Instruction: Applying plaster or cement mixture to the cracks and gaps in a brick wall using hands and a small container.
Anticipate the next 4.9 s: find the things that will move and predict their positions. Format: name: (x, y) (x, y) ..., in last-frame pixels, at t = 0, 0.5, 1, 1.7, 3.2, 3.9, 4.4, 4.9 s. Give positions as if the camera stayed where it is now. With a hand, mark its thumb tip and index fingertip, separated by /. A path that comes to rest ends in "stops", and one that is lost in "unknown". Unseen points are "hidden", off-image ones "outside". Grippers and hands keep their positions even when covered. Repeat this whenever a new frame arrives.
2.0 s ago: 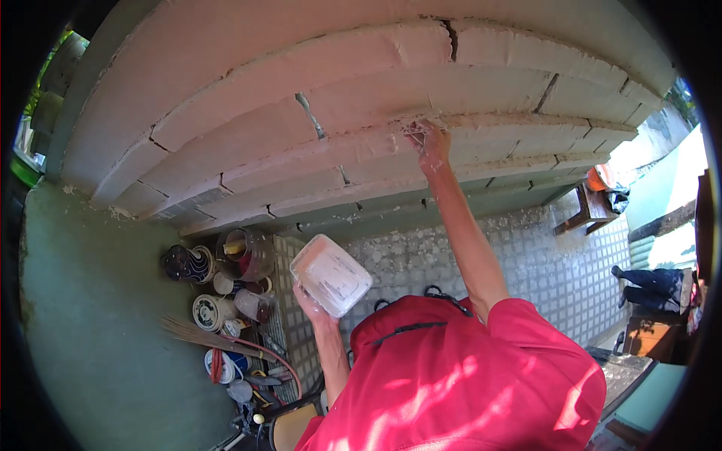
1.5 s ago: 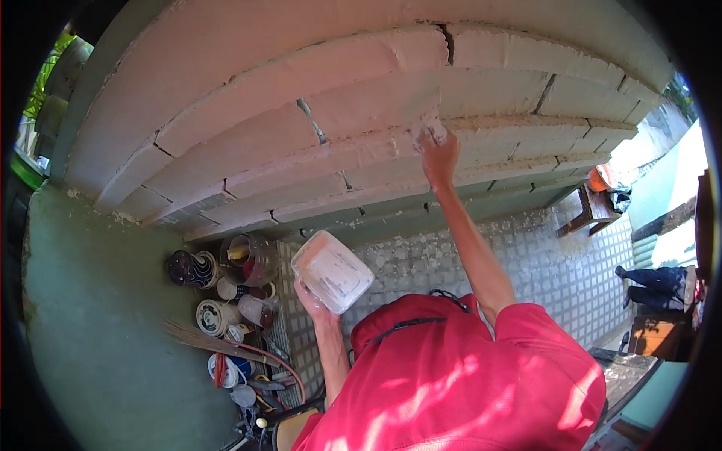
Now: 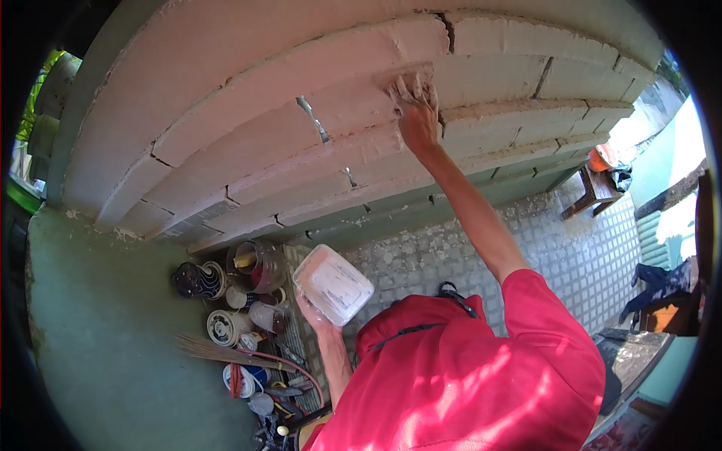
white rectangular plastic plaster tub: (334, 284) (335, 287) (326, 294) (335, 289) (324, 301) (305, 311) (307, 305) (312, 308)
plaster-covered flat scraper: (408, 86) (451, 100) (379, 112) (409, 89) (390, 165) (359, 92) (382, 129) (378, 128)
left hand: (299, 286)/(312, 269) (301, 290)/(314, 274) (293, 300)/(304, 282) (301, 291)/(313, 275) (289, 305)/(303, 288) (274, 314)/(286, 299) (274, 307)/(289, 293) (279, 311)/(293, 295)
right hand: (402, 108)/(390, 88) (451, 107)/(451, 92) (385, 130)/(380, 115) (410, 104)/(408, 88) (390, 154)/(389, 138) (354, 112)/(339, 85) (374, 146)/(362, 127) (374, 147)/(361, 128)

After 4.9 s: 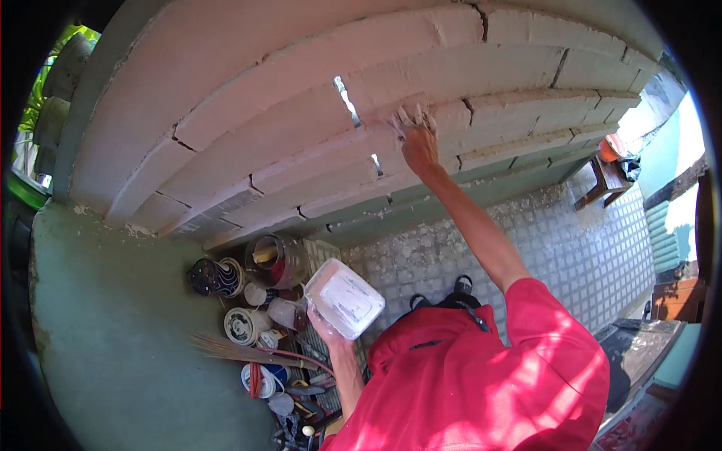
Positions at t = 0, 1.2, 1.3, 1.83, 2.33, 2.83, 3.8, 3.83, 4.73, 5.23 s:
white rectangular plastic plaster tub: (344, 299) (344, 293) (343, 292) (338, 291) (343, 293) (346, 295) (341, 293) (340, 293) (333, 286) (338, 282)
plaster-covered flat scraper: (410, 115) (421, 129) (407, 133) (380, 101) (394, 95) (443, 96) (396, 85) (383, 87) (393, 135) (396, 109)
left hand: (310, 302)/(323, 285) (310, 297)/(324, 279) (308, 296)/(322, 277) (307, 293)/(320, 275) (308, 297)/(321, 278) (310, 297)/(325, 280) (307, 295)/(321, 278) (306, 295)/(320, 277) (299, 290)/(313, 273) (298, 293)/(312, 274)
right hand: (405, 134)/(392, 114) (417, 133)/(417, 122) (415, 137)/(415, 132) (388, 111)/(385, 107) (398, 101)/(399, 96) (435, 107)/(436, 101) (400, 103)/(399, 87) (392, 106)/(391, 89) (391, 129)/(387, 120) (388, 100)/(389, 100)

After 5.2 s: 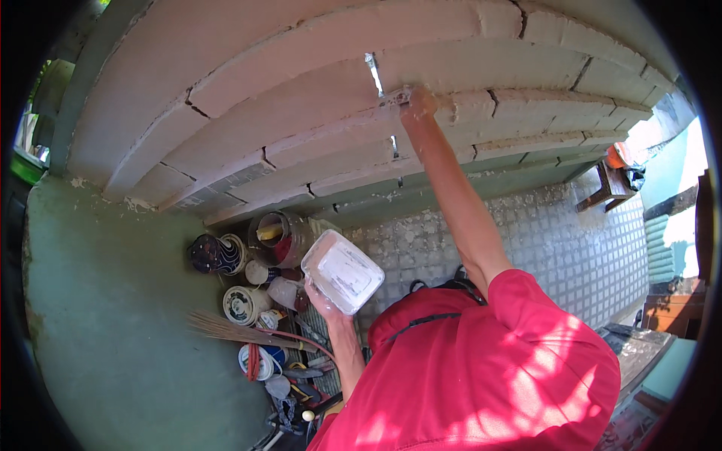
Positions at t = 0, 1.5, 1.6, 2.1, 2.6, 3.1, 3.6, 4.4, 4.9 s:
white rectangular plastic plaster tub: (343, 272) (339, 289) (338, 288) (341, 301) (331, 302) (338, 304) (347, 304) (330, 287) (312, 279)
plaster-covered flat scraper: (399, 99) (354, 103) (355, 107) (384, 78) (378, 95) (369, 85) (374, 120) (403, 119) (386, 122)
left hand: (303, 284)/(316, 265) (304, 295)/(316, 277) (304, 296)/(317, 277) (309, 308)/(321, 289) (300, 309)/(311, 290) (305, 313)/(317, 294) (314, 313)/(324, 293) (296, 294)/(309, 276) (280, 279)/(294, 263)
right hand: (392, 90)/(393, 90) (359, 119)/(358, 108) (362, 124)/(360, 109) (379, 100)/(363, 78) (377, 114)/(357, 95) (369, 114)/(351, 95) (379, 141)/(362, 127) (400, 137)/(398, 119) (391, 120)/(393, 113)

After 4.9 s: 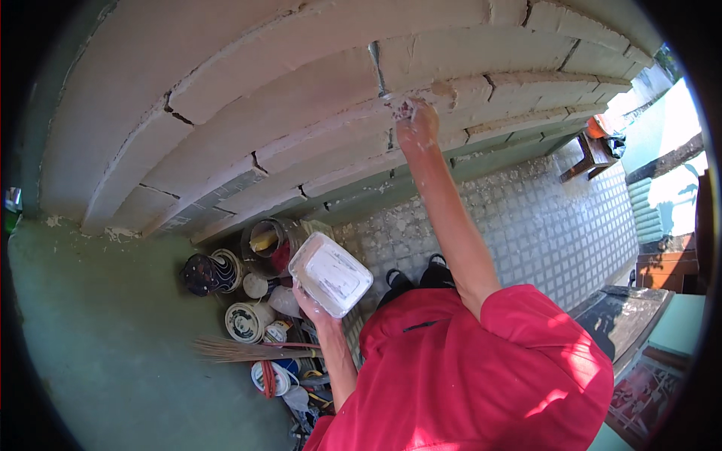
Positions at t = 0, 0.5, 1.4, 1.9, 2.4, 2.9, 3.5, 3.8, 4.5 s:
white rectangular plastic plaster tub: (331, 274) (330, 266) (342, 269) (337, 272) (334, 269) (333, 270) (331, 274) (333, 266) (333, 258)
plaster-covered flat scraper: (404, 104) (386, 50) (425, 69) (434, 65) (445, 59) (433, 66) (441, 54) (381, 79) (426, 120)
left hand: (296, 278)/(309, 258) (295, 270)/(307, 250) (304, 272)/(318, 253) (300, 280)/(313, 261) (297, 274)/(311, 254) (297, 274)/(311, 254) (294, 278)/(307, 258) (298, 267)/(311, 249) (293, 264)/(307, 243)
right hand: (409, 101)/(411, 94) (380, 59)/(386, 55) (422, 94)/(421, 78) (422, 90)/(422, 74) (432, 84)/(435, 63) (424, 91)/(424, 72) (435, 70)/(432, 57) (396, 98)/(391, 80) (429, 137)/(426, 127)

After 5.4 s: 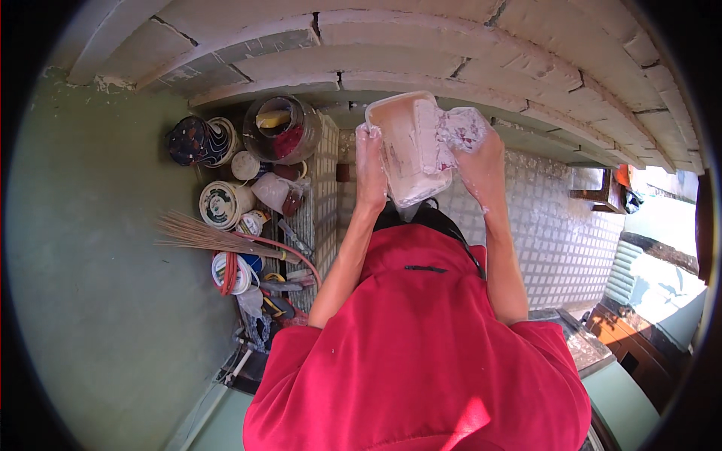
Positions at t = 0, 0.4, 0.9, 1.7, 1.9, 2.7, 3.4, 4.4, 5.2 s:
white rectangular plastic plaster tub: (407, 149) (413, 151) (426, 154) (426, 157) (421, 155) (414, 149) (419, 150) (421, 142) (354, 132)
plaster-covered flat scraper: (444, 134) (440, 135) (431, 136) (434, 146) (436, 148) (436, 162) (446, 178) (481, 147) (472, 45)
left hand: (374, 135)/(385, 128) (386, 133)/(392, 122) (399, 132)/(408, 122) (391, 138)/(396, 122) (386, 134)/(397, 122) (373, 129)/(394, 114) (383, 135)/(404, 119) (385, 143)/(395, 131) (311, 130)/(330, 112)
right hand: (453, 142)/(451, 123) (456, 142)/(452, 121) (446, 147)/(442, 127) (442, 157)/(440, 138) (450, 160)/(445, 139) (445, 168)/(446, 151) (446, 199)/(445, 180) (484, 164)/(481, 140) (473, 54)/(471, 44)

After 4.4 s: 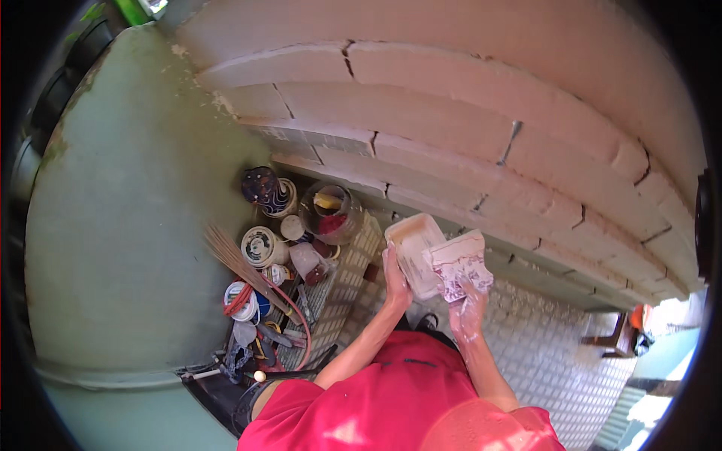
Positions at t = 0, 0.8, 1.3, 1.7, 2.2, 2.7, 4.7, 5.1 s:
white rectangular plastic plaster tub: (419, 254) (373, 233) (363, 227) (353, 228) (356, 234) (351, 236) (333, 231) (337, 232)
plaster-covered flat scraper: (460, 265) (473, 179) (467, 171) (465, 147) (477, 172) (470, 148) (470, 148) (476, 144)
left hand: (389, 247)/(402, 241) (342, 220)/(361, 212) (331, 215)/(349, 207) (324, 217)/(340, 209) (323, 222)/(341, 214) (319, 225)/(338, 216) (305, 221)/(324, 213) (306, 219)/(325, 212)
right hand: (458, 279)/(464, 260) (471, 187)/(473, 178) (466, 169)/(468, 165) (473, 137)/(473, 134) (471, 166)/(476, 159) (466, 148)/(468, 145) (465, 162)/(469, 141) (470, 163)/(474, 137)

